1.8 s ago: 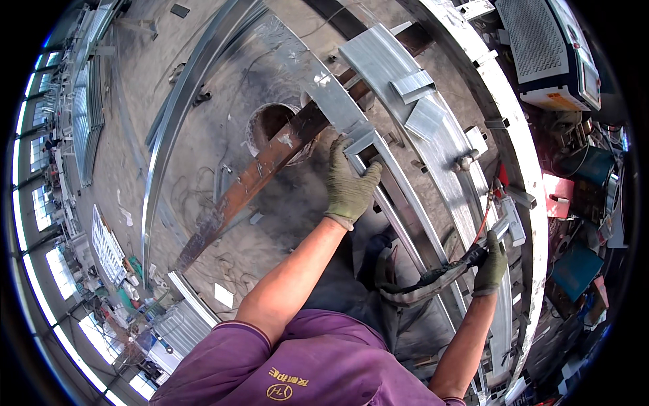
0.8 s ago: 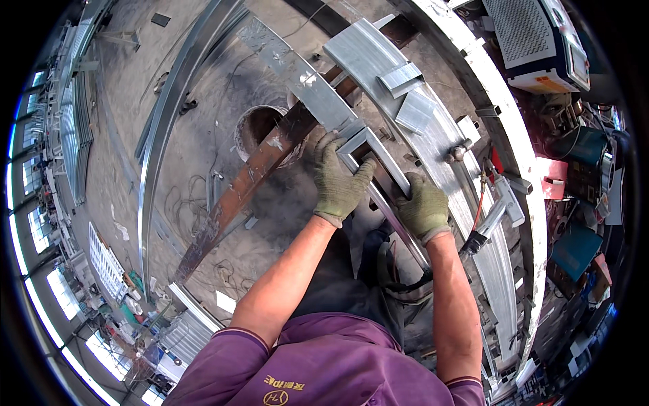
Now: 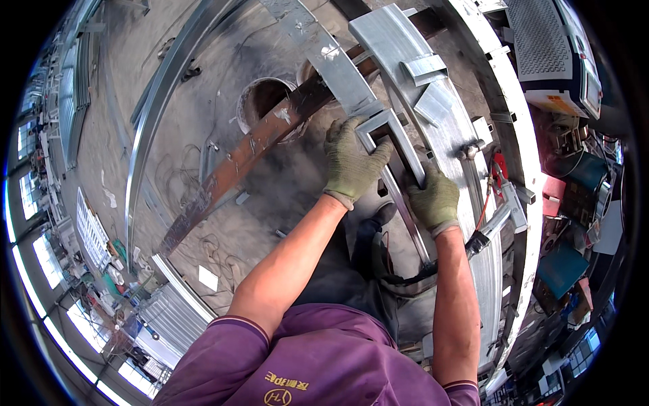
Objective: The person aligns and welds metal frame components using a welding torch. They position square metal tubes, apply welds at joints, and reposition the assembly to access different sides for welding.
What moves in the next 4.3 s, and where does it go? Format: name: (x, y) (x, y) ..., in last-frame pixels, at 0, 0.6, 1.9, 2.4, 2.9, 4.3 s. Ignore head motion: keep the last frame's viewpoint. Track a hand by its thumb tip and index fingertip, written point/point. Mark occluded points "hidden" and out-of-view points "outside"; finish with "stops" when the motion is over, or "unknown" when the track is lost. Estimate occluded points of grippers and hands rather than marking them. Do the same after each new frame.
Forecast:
silver handheld welding torch: (510, 211) (510, 211) (510, 207) (531, 223) (449, 217) (416, 201)
long rectangular metal tube frame: (430, 235) (427, 238) (435, 239) (431, 235) (432, 236) (433, 250)
left hand: (386, 147)/(364, 119) (376, 145)/(360, 119) (387, 144)/(369, 116) (386, 138)/(365, 108) (393, 143)/(373, 116) (396, 145)/(377, 119)
right hand: (408, 178)/(419, 172) (406, 185)/(415, 171) (508, 221)/(497, 215) (517, 219)/(514, 213) (419, 240)/(422, 233) (385, 224)/(393, 219)

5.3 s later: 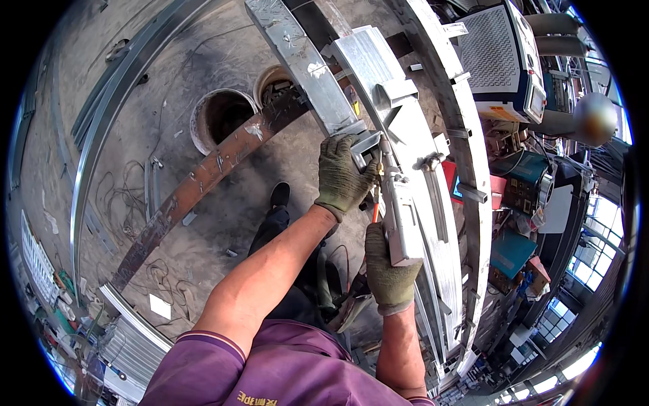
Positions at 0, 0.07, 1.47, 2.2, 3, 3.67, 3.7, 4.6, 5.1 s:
silver handheld welding torch: (401, 211) (401, 211) (401, 217) (401, 222) (513, 266) (535, 210) (519, 200) (437, 176) (436, 178)
long rectangular metal tube frame: (414, 259) (414, 259) (412, 264) (412, 266) (412, 256) (407, 247) (407, 244) (399, 230) (398, 228)
left hand: (375, 164)/(356, 136) (374, 163)/(356, 136) (373, 162)/(358, 132) (374, 162)/(357, 133) (374, 163)/(355, 134) (366, 156)/(344, 129) (365, 157)/(343, 130) (370, 160)/(335, 142) (378, 164)/(354, 170)
right hand: (372, 228)/(379, 223) (372, 228)/(379, 222) (371, 235)/(376, 232) (373, 239)/(378, 237) (491, 280)/(490, 262) (527, 242)/(530, 226) (517, 236)/(520, 219) (445, 210)/(441, 190) (445, 209)/(442, 191)

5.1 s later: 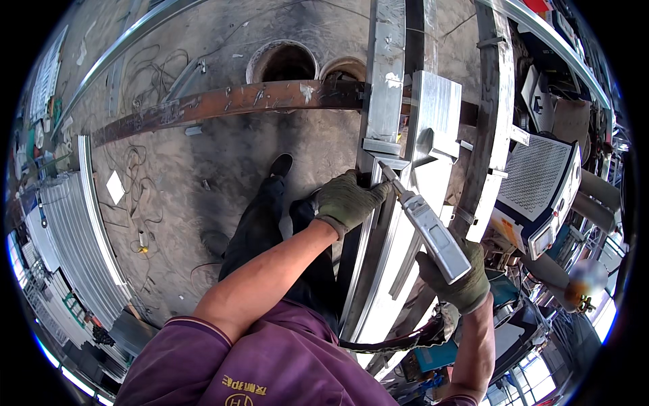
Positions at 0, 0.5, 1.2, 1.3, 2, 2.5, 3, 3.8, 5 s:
silver handheld welding torch: (431, 231) (432, 230) (431, 229) (431, 230) (431, 229) (432, 231) (434, 232) (434, 236) (401, 304)
long rectangular metal tube frame: (367, 256) (367, 256) (367, 256) (367, 257) (367, 257) (367, 257) (366, 258) (366, 259) (382, 274)
left hand: (388, 190)/(364, 183) (391, 188)/(363, 187) (389, 190)/(365, 187) (389, 189)/(364, 187) (389, 188)/(365, 185) (392, 188)/(364, 184) (389, 187)/(365, 186) (395, 186)/(364, 185) (321, 289)/(336, 261)
right hand: (421, 263)/(428, 246) (421, 264)/(430, 249) (421, 261)/(430, 248) (421, 261)/(431, 249) (422, 258)/(428, 242) (422, 262)/(430, 244) (424, 262)/(432, 251) (427, 263)/(433, 251) (367, 300)/(375, 300)

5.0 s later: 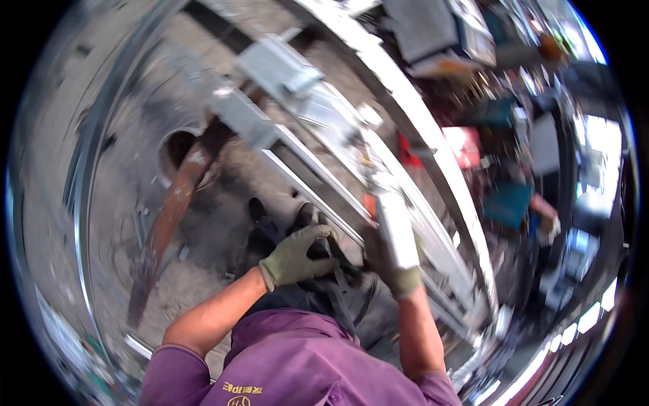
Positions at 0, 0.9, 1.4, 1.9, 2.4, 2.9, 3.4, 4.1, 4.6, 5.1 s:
silver handheld welding torch: (390, 215) (344, 260) (407, 243) (430, 267) (381, 265) (363, 244) (361, 237) (348, 244) (338, 268) (331, 287)
long rectangular metal tube frame: (350, 211) (378, 264) (380, 268) (398, 281) (391, 300) (404, 273) (392, 268) (382, 269) (373, 270) (361, 258)
left hand: (333, 263)/(327, 234) (371, 288)/(372, 267) (390, 280)/(382, 270) (399, 302)/(395, 286) (368, 312)/(358, 305) (363, 294)/(357, 297) (362, 288)/(359, 295) (361, 289)/(358, 291) (363, 300)/(355, 297) (365, 310)/(357, 307)
right hand: (362, 239)/(366, 233) (417, 309)/(423, 303) (422, 308)/(422, 306) (432, 330)/(433, 326) (439, 323)/(440, 318) (454, 280)/(461, 270) (448, 258)/(454, 248) (442, 257)/(446, 241) (419, 270)/(416, 256) (421, 254)/(418, 236)

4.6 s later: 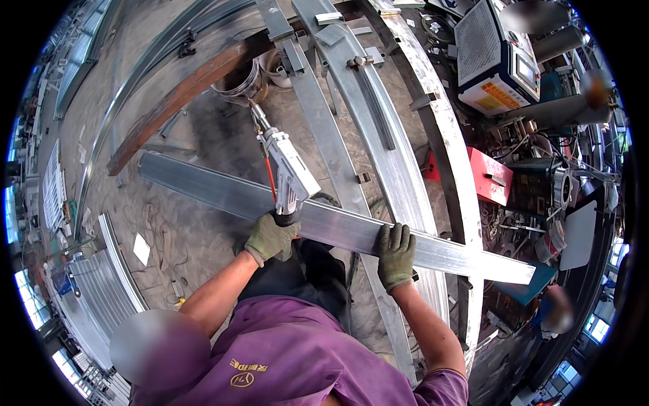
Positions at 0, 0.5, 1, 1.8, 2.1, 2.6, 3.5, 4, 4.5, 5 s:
silver handheld welding torch: (288, 167) (267, 170) (269, 186) (243, 163) (216, 155) (189, 176) (182, 179) (183, 180) (184, 182) (187, 183)
long rectangular metal tube frame: (335, 225) (327, 202) (341, 196) (281, 196) stops
left hand: (298, 226)/(292, 222) (291, 235)/(287, 230) (294, 254)/(288, 244) (255, 238)/(258, 224) (231, 242)/(237, 224) (181, 173)/(165, 163) stops
right hand: (385, 246)/(387, 225) (396, 229)/(398, 205) (419, 220)/(415, 218) (219, 196)/(232, 183) (190, 183)/(198, 168) (185, 201)/(186, 194) (176, 200)/(179, 193) (178, 200)/(180, 194) (181, 201)/(180, 193) (186, 204)/(180, 196)

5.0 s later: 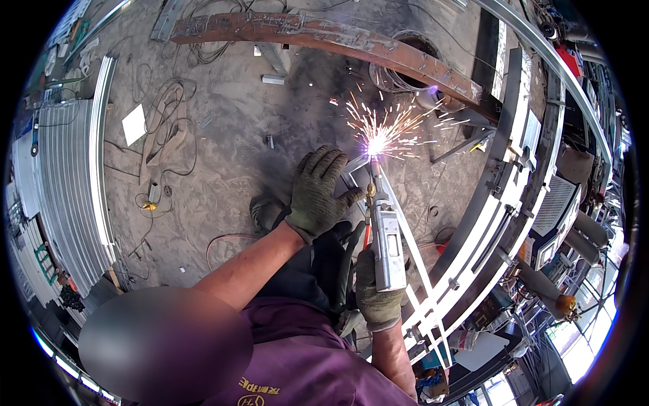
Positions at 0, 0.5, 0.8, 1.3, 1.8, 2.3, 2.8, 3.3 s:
silver handheld welding torch: (386, 243) (385, 245) (383, 245) (381, 249) (378, 252) (376, 259) (431, 277) (382, 286)
left hand: (357, 193)/(347, 156) (358, 193)/(346, 155) (358, 193)/(345, 156) (357, 194)/(344, 156) (355, 193)/(341, 157) (341, 197)/(330, 157) (347, 295)/(356, 286) (292, 286)/(293, 269)
right hand: (364, 259)/(364, 246) (362, 261)/(360, 249) (357, 263)/(363, 247) (352, 267)/(361, 251) (350, 267)/(358, 254) (353, 276)/(360, 264) (405, 285)/(408, 271) (355, 281)/(356, 269)

